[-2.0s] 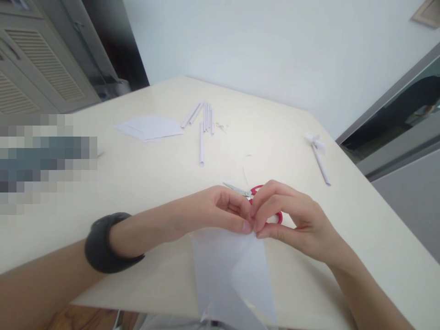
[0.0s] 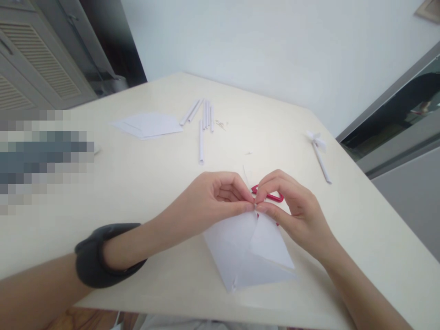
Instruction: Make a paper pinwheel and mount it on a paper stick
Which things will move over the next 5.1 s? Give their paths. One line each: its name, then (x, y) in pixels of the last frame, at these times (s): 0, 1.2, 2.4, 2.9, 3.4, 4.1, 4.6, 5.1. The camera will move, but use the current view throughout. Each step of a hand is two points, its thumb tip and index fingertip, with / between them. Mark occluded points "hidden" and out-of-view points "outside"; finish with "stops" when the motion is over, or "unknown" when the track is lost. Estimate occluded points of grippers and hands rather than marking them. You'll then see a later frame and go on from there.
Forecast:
white paper square with diagonal slits: (247, 247) (251, 248) (250, 221) (257, 233) (260, 244) (260, 247) (255, 245) (259, 250)
red-handled scissors: (256, 192) (256, 192) (262, 190) (270, 175) (271, 199) (268, 209) (267, 212) (272, 204)
left hand: (254, 207)/(253, 205) (260, 207)/(257, 199) (252, 193)/(250, 195) (258, 198)/(251, 198) (259, 203)/(250, 200) (258, 206)/(260, 207) (264, 212)/(257, 211) (262, 214)/(253, 208)
right hand: (257, 206)/(258, 207) (260, 210)/(260, 208) (268, 207)/(269, 206) (270, 194)/(275, 181) (264, 218)/(272, 195) (266, 222)/(269, 200) (263, 226)/(269, 202) (259, 214)/(271, 197)

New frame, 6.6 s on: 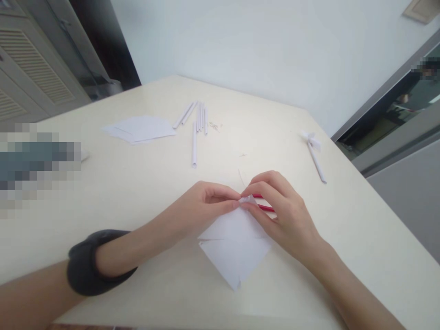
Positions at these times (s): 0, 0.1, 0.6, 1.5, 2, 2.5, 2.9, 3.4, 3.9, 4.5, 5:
white paper square with diagonal slits: (236, 240) (238, 240) (237, 243) (241, 196) (238, 197) (239, 229) (235, 234) (235, 240) stops
left hand: (244, 200)/(248, 210) (244, 201)/(249, 210) (243, 201)/(251, 210) (229, 179)/(228, 172) (233, 176)/(232, 169) (244, 193)/(245, 194) (242, 197)/(237, 200) (245, 201)/(242, 204) (242, 201)/(242, 205) (243, 196)/(239, 204) (244, 196)/(241, 203)
right hand: (250, 201)/(244, 201) (253, 199)/(246, 200) (255, 193)/(254, 201) (266, 183)/(265, 189) (261, 187)/(263, 193) (256, 195)/(254, 199) (253, 196)/(249, 201) (254, 201)/(249, 201) (253, 202)/(242, 203) stops

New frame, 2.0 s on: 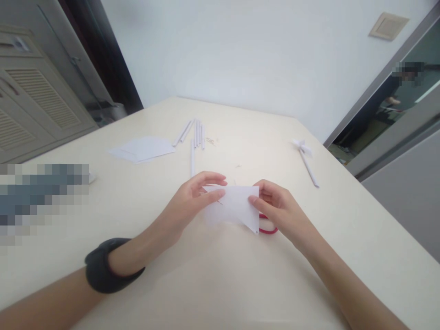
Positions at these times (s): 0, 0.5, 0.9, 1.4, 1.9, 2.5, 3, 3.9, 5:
white paper square with diagonal slits: (232, 206) (234, 236) (230, 241) (231, 247) (231, 248) (230, 247) (229, 246) (227, 235) (221, 254)
left hand: (226, 188)/(226, 181) (236, 202)/(239, 203) (235, 206)/(231, 209) (238, 210)/(236, 213) (236, 210)/(236, 213) (236, 205)/(233, 212) (237, 205)/(235, 211) (231, 200)/(233, 201) (236, 215)/(237, 215)
right hand: (253, 196)/(254, 201) (248, 203)/(247, 208) (246, 205)/(242, 210) (247, 209)/(241, 210) (246, 210)/(236, 212) (244, 209)/(237, 207) (245, 209)/(236, 210) (247, 209)/(233, 204) (238, 213)/(242, 219)

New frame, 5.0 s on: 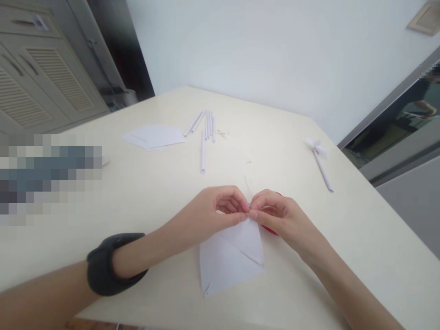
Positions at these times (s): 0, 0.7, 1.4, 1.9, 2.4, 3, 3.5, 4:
white paper square with diagonal slits: (231, 252) (235, 248) (243, 255) (263, 270) (264, 277) (256, 276) (249, 274) (247, 268)
left hand: (248, 213)/(249, 214) (250, 210)/(248, 211) (242, 215)/(246, 220) (256, 221)/(251, 224) (256, 225)/(252, 229) (248, 216)/(251, 221) (246, 215)/(248, 217) (245, 212)/(249, 214)
right hand: (251, 212)/(254, 218) (254, 209)/(252, 216) (256, 218)/(260, 224) (258, 220)/(261, 223) (254, 223)/(259, 227) (256, 219)/(256, 219) (257, 216)/(257, 214) (260, 214)/(257, 215)

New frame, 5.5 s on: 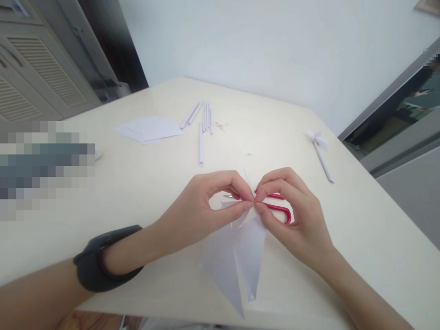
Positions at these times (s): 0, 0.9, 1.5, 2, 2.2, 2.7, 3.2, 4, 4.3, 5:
white paper square with diagonal slits: (239, 251) (234, 245) (228, 231) (229, 227) (226, 232) (230, 235) (237, 234) (232, 231) (232, 233) (230, 239)
red-handled scissors: (265, 201) (265, 201) (255, 199) (270, 177) (262, 183) (262, 192) stops
left hand: (247, 202)/(252, 204) (246, 201)/(252, 205) (240, 189)/(242, 192) (240, 183)/(242, 187) (242, 189)/(246, 193) (244, 191)/(252, 190) (238, 191)/(246, 188) (242, 190)/(245, 187) (243, 191)/(246, 189) (247, 190)/(250, 190)
right hand: (261, 205)/(258, 203) (261, 202)/(258, 198) (267, 203)/(263, 196) (270, 188)/(277, 180) (264, 196)/(273, 183) (259, 203)/(273, 192) (266, 209)/(268, 191) (267, 207)/(268, 190) (268, 205)/(270, 190) (270, 204)/(276, 193)

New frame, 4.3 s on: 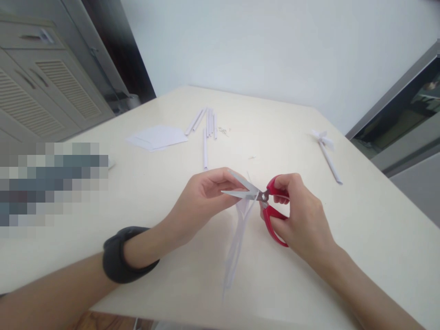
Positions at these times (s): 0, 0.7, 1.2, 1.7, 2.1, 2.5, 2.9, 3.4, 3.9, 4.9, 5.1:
white paper square with diagonal slits: (236, 238) (233, 244) (235, 244) (236, 239) (235, 239) (234, 250) stops

